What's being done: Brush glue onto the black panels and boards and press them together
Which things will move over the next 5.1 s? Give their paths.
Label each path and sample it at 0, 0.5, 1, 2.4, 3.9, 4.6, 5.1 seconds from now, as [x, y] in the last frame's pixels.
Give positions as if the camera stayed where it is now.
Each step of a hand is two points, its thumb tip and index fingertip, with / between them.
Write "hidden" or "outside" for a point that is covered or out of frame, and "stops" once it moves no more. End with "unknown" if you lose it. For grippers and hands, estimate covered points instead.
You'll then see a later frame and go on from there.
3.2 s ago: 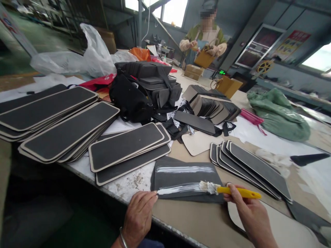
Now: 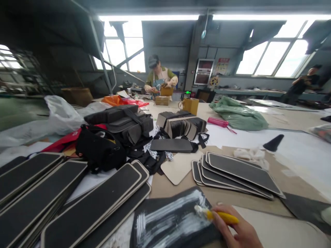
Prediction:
yellow-handled glue brush: [216, 216] [189, 224] [167, 227] [220, 215] [158, 208] [206, 218] [208, 215]
right hand: [216, 213]/[211, 209] [194, 232]/[184, 227] [170, 232]/[163, 234] [218, 223]/[213, 215] [158, 203]/[162, 202] [202, 214]/[204, 215] [206, 210]/[206, 213]

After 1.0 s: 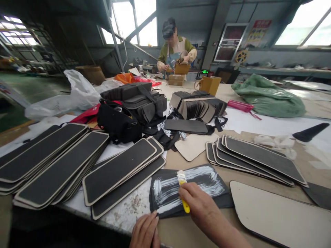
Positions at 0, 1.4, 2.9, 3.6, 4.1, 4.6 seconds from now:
yellow-handled glue brush: [183, 192] [239, 190] [175, 176] [221, 190] [223, 188] [224, 190]
right hand: [186, 196]/[179, 196] [236, 196]/[230, 189] [176, 172]/[178, 172] [219, 187]/[219, 188] [223, 184]/[220, 186] [223, 186]/[221, 187]

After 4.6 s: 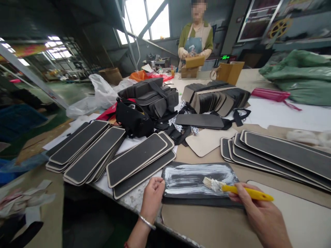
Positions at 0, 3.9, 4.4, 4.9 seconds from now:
yellow-handled glue brush: [238, 190] hidden hidden outside
black rounded panel: [199, 180] outside outside outside
left hand: [164, 181]/[164, 182] [277, 173]/[254, 159] unknown

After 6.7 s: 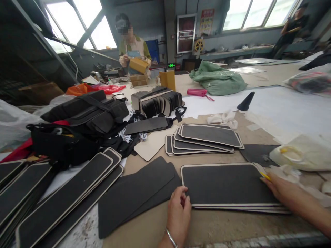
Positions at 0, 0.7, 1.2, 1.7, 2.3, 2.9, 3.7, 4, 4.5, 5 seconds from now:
yellow-handled glue brush: [267, 177] [264, 176] [273, 181] [262, 176] [263, 178] [263, 178] [260, 179] [280, 179] [230, 177] [268, 177]
black rounded panel: [228, 184] [222, 186] [230, 189] [225, 184] [228, 184] [226, 184] [223, 185] [220, 186] [210, 193] [212, 191]
beige rounded board: [228, 185] [228, 185] [228, 185] [228, 185] [228, 185] [228, 185] [238, 192] [238, 196] [223, 200] [222, 194]
left hand: [188, 198]/[190, 191] [189, 196]/[187, 191] [190, 196]/[188, 191] [185, 198]/[189, 189] [246, 207]/[237, 184] [211, 196]/[203, 175] [196, 182]/[188, 179] [192, 183]/[186, 183] [186, 191]/[181, 191] [185, 190]/[181, 191]
right hand: [266, 181]/[267, 183] [265, 180]/[265, 180] [265, 180]/[263, 180] [263, 178]/[262, 181] [265, 181]/[265, 184] [267, 181]/[264, 181] [267, 182]/[266, 182] [280, 182]/[285, 186] [219, 171]/[217, 173] [253, 169]/[250, 171]

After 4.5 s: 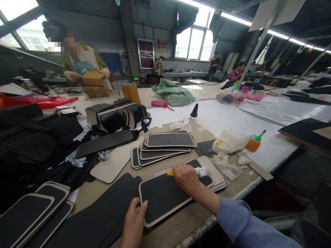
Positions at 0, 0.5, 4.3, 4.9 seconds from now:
yellow-handled glue brush: [187, 172] [210, 164] [228, 173] [228, 173]
black rounded panel: [173, 192] [175, 189] [192, 183] [188, 183]
beige rounded board: [173, 193] [175, 190] [193, 183] [188, 184]
left hand: [151, 200]/[147, 203] [150, 199]/[148, 202] [156, 175]/[160, 167] [157, 173]/[154, 173]
right hand: [179, 170]/[178, 172] [201, 160]/[200, 163] [218, 175]/[225, 184] [217, 177]/[219, 182]

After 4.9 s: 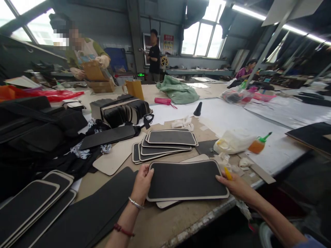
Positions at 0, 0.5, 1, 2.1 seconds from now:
yellow-handled glue brush: [228, 174] [223, 175] hidden [183, 162]
black rounded panel: [186, 180] [184, 185] [180, 161] [161, 139]
beige rounded board: [186, 181] [184, 186] [180, 161] [162, 140]
left hand: [156, 169]/[153, 169] [156, 182]/[154, 183] [150, 161]/[149, 162] [162, 212]/[165, 202]

